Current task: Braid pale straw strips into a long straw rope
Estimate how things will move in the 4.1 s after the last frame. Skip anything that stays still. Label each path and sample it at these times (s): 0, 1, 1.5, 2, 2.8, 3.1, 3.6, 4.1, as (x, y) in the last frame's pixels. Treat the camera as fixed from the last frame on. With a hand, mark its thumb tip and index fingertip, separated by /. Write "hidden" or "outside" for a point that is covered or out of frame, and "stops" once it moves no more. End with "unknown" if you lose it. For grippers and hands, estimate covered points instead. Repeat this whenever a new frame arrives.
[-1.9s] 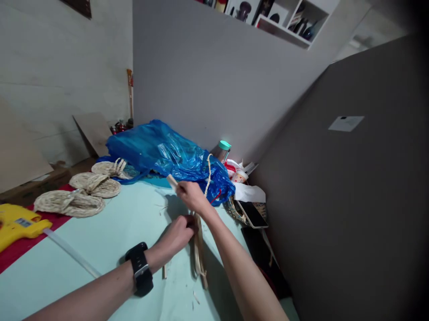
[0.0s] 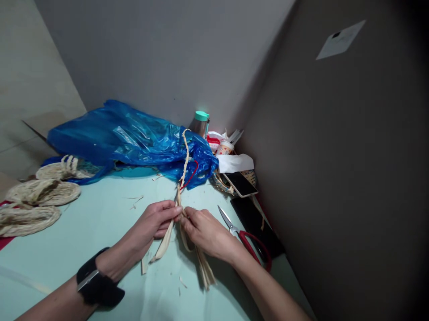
wide pale straw strip: (200, 254) (209, 232) (191, 233) (194, 230) (191, 231) (189, 235) (188, 236) (186, 237)
right hand: (182, 218)/(186, 228) (192, 231)/(196, 232) (178, 218)/(187, 219) (188, 213)/(193, 218) (185, 215)/(189, 217) (186, 216)/(190, 221) stops

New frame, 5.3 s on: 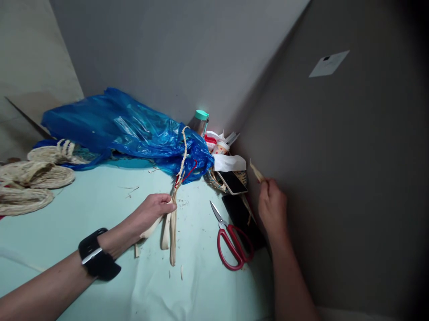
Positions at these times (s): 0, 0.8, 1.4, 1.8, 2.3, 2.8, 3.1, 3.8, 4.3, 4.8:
wide pale straw strip: (174, 227) (184, 224) (182, 243) (171, 250) (156, 261) (133, 263) (151, 270) (144, 279) (185, 253) (184, 261)
left hand: (176, 205)/(168, 210) (180, 205)/(175, 211) (178, 201)/(181, 205) (181, 204)/(181, 202) (179, 203)/(177, 201) (170, 200)/(170, 211) (171, 205)/(169, 215) (170, 211)/(172, 215) (175, 199)/(176, 202) (179, 203)/(174, 211)

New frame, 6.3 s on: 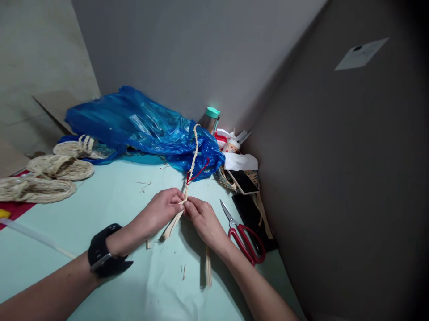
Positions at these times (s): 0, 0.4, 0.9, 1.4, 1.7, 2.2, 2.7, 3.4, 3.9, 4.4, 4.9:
wide pale straw strip: (208, 263) (197, 260) (205, 256) (187, 257) (176, 257) (156, 258) (168, 257) (151, 253) (136, 261) (146, 255) (150, 248)
left hand: (186, 205)/(186, 202) (180, 213)/(183, 221) (187, 198)/(184, 202) (188, 206)/(183, 214) (188, 206)/(190, 212) (189, 206)/(188, 214) (180, 206)/(178, 214) (191, 202)/(188, 209) (191, 206)/(186, 213) (190, 208)/(185, 210) (190, 206)/(188, 209)
right hand: (186, 202)/(184, 215) (187, 206)/(188, 219) (185, 202)/(187, 216) (195, 213)/(189, 214) (187, 228)/(184, 222) (187, 202)/(182, 212) (186, 207)/(189, 222) (184, 208)/(181, 220) (190, 215)/(185, 216) (200, 212)/(198, 217) (264, 199)/(261, 196)

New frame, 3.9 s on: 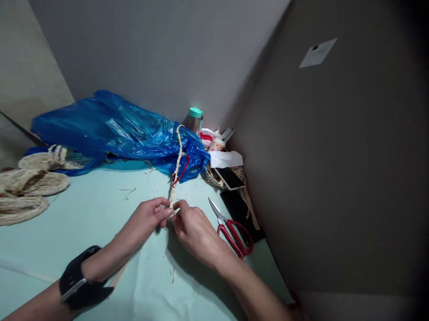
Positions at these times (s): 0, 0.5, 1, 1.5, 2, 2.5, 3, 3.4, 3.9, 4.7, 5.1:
wide pale straw strip: (121, 272) (132, 264) (136, 257) (134, 259) (134, 259) (133, 260) (135, 257) (135, 259) (139, 263) (136, 262) (127, 271)
narrow pale straw strip: (251, 210) (251, 210) (249, 206) (246, 202) (242, 198) (207, 223) (208, 247) (208, 261) (209, 267) (174, 265) (155, 275)
left hand: (177, 208)/(173, 216) (176, 210)/(173, 213) (176, 208)/(175, 211) (175, 208)/(174, 213) (176, 208)/(175, 214) (174, 208)/(177, 210) (175, 209)/(178, 207) (177, 209)/(179, 210) (176, 211)/(175, 214) (176, 212)/(177, 214) (177, 211)/(178, 210)
right hand: (177, 217)/(172, 219) (186, 213)/(185, 218) (250, 193)/(248, 190) (250, 193)/(247, 192) (236, 181)/(235, 182) (190, 201)/(192, 209) (184, 211)/(185, 215) (185, 208)/(182, 217) (182, 214)/(180, 225) (175, 217)/(173, 216) (172, 210)/(170, 219)

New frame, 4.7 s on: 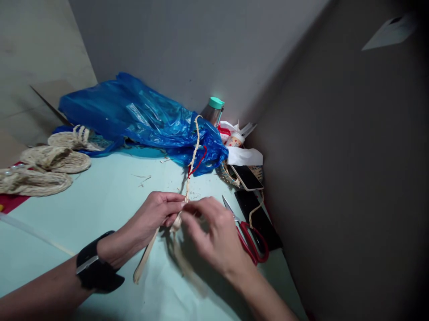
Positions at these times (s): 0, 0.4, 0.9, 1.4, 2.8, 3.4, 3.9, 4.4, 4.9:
wide pale straw strip: (147, 251) (139, 259) (120, 227) hidden (195, 265) (209, 256) (213, 259) (217, 262) hidden
narrow pale straw strip: (184, 260) (165, 266) (171, 272) (170, 275) hidden (143, 266) (171, 217) (192, 276) (193, 263)
left hand: (190, 206)/(191, 207) (191, 205)/(191, 203) (180, 207)/(179, 218) (188, 212)/(184, 223) (191, 212)/(186, 222) (193, 211)/(192, 209) (178, 214)/(176, 225) (188, 227)/(180, 238) (191, 213)/(187, 212)
right hand: (189, 212)/(187, 210) (186, 203)/(183, 212) (189, 208)/(185, 225) (189, 207)/(187, 222) (195, 221)/(193, 221) (187, 206)/(185, 214) (186, 211)/(189, 230) (185, 213)/(176, 215) (188, 217)/(183, 230)

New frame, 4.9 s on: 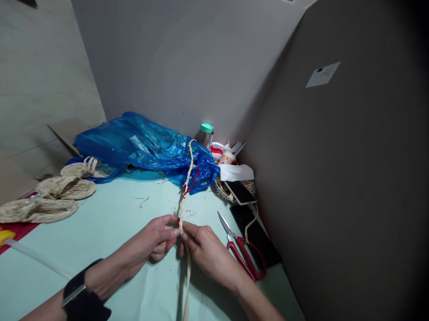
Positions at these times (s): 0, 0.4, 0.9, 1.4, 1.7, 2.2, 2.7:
wide pale straw strip: hidden hidden hidden (212, 291) (204, 294) (199, 284) (197, 287)
narrow pale straw strip: (188, 281) (178, 286) (161, 286) (164, 277) (164, 277) (175, 279) (176, 284)
left hand: (186, 229)/(183, 230) (183, 231)/(178, 245) (182, 228)/(181, 238) (183, 232)/(179, 239) (178, 235)/(175, 235) (177, 230)/(165, 245) (177, 246)/(170, 260)
right hand: (183, 233)/(179, 247) (191, 245)/(186, 250) (171, 251)/(174, 251) (178, 228)/(176, 243) (179, 231)/(182, 247) stops

